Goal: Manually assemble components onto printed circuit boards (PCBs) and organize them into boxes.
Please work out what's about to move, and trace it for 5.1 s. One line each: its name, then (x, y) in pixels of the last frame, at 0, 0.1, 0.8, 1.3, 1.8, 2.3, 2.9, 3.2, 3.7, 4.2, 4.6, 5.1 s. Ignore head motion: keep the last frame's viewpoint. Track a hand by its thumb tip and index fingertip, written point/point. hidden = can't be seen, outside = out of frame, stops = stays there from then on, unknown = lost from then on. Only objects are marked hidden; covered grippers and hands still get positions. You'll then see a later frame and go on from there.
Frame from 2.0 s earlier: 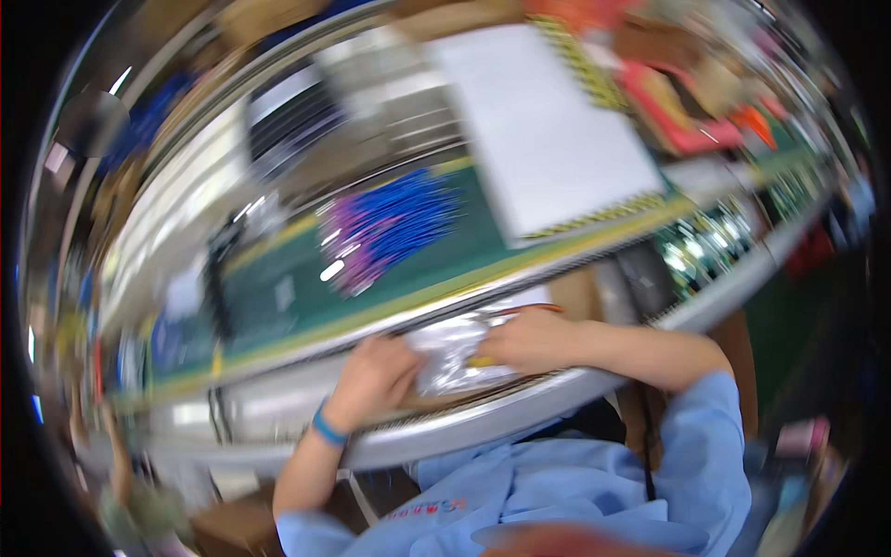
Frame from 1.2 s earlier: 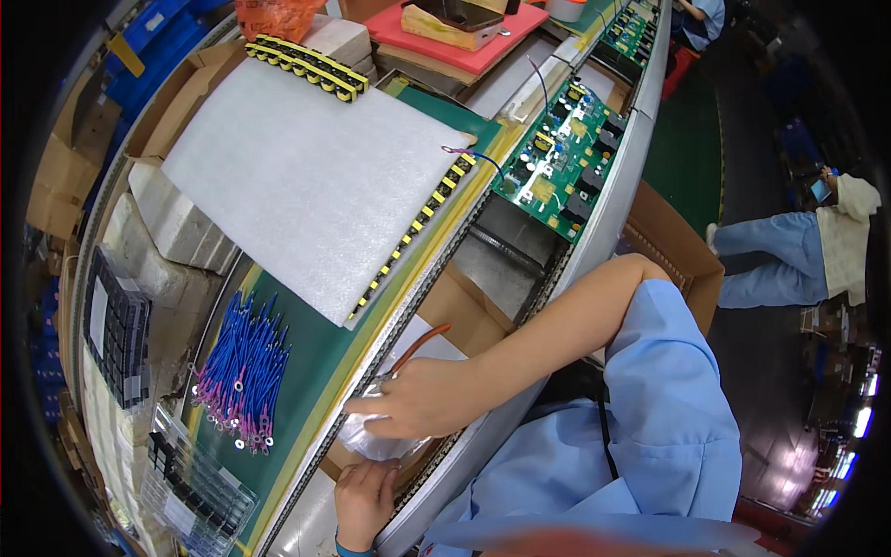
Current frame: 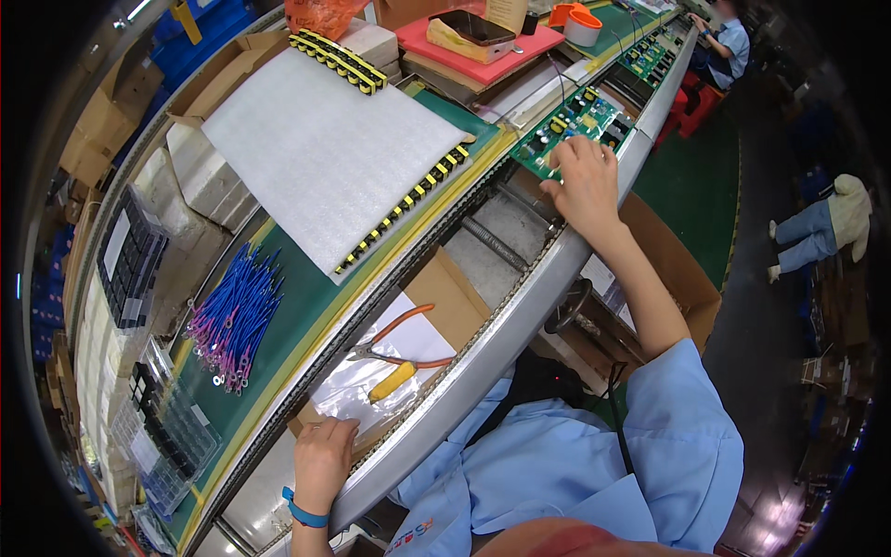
green circuit board: (574, 134) (586, 122) (622, 80) (629, 74) hidden hidden hidden hidden hidden (652, 112) stops
left hand: (355, 433)/(356, 427) (355, 433)/(355, 427) (354, 432)/(352, 427) (357, 430)/(351, 425) (344, 391)/(339, 387) (278, 484)/(271, 482) outside outside outside outside outside outside
right hand: (549, 186)/(556, 164) (565, 165)/(574, 148) (605, 112)/(618, 105) (597, 101)/(604, 94) (363, 306)/(349, 319) (414, 356)/(390, 356) (402, 330)/(381, 337) (396, 330)/(378, 338) (400, 316)/(384, 318) (398, 321)/(383, 321) (400, 318)/(385, 317) (401, 325)/(387, 323)

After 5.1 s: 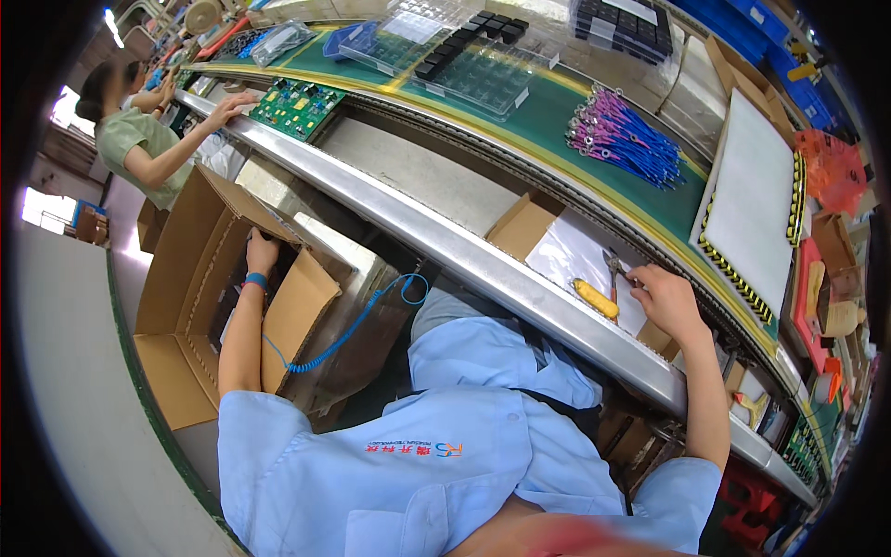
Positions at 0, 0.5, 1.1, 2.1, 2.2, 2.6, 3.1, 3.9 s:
handful of black components: (265, 237) (240, 259) (473, 81) (554, 111) stops
handful of black components: hidden hidden hidden hidden hidden (288, 278) (287, 282) (300, 261)
left hand: (277, 233)/(262, 221) (240, 235)/(245, 233) (481, 68)/(492, 47) (196, 232)/(192, 221) (235, 287)/(231, 268) (289, 305)/(304, 272) (297, 283)/(287, 276) (315, 283)/(313, 259)
right hand: (634, 294)/(634, 281) (641, 299)/(639, 286) (633, 308)/(631, 292) (647, 295)/(642, 282) (647, 282)/(643, 273) (648, 288)/(646, 283) (654, 298)/(652, 289) (654, 296)/(651, 292)

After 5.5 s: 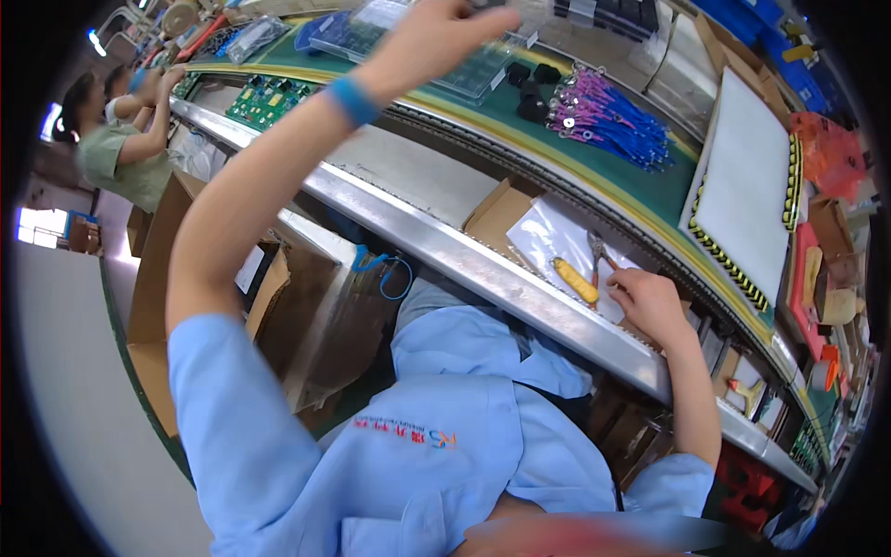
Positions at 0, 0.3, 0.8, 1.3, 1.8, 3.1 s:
handful of black components: (484, 6) (547, 56) (546, 71) stops
left hand: (507, 22)/(501, 18) (559, 65)/(543, 42) (315, 49)/(319, 27) (258, 281)/(259, 282) (266, 226)/(241, 215) (405, 83)/(420, 39)
right hand: (614, 295)/(615, 286) (614, 304)/(612, 287) (614, 308)/(610, 292) (631, 290)/(631, 283) (646, 291)/(646, 285) (598, 309)/(602, 300)

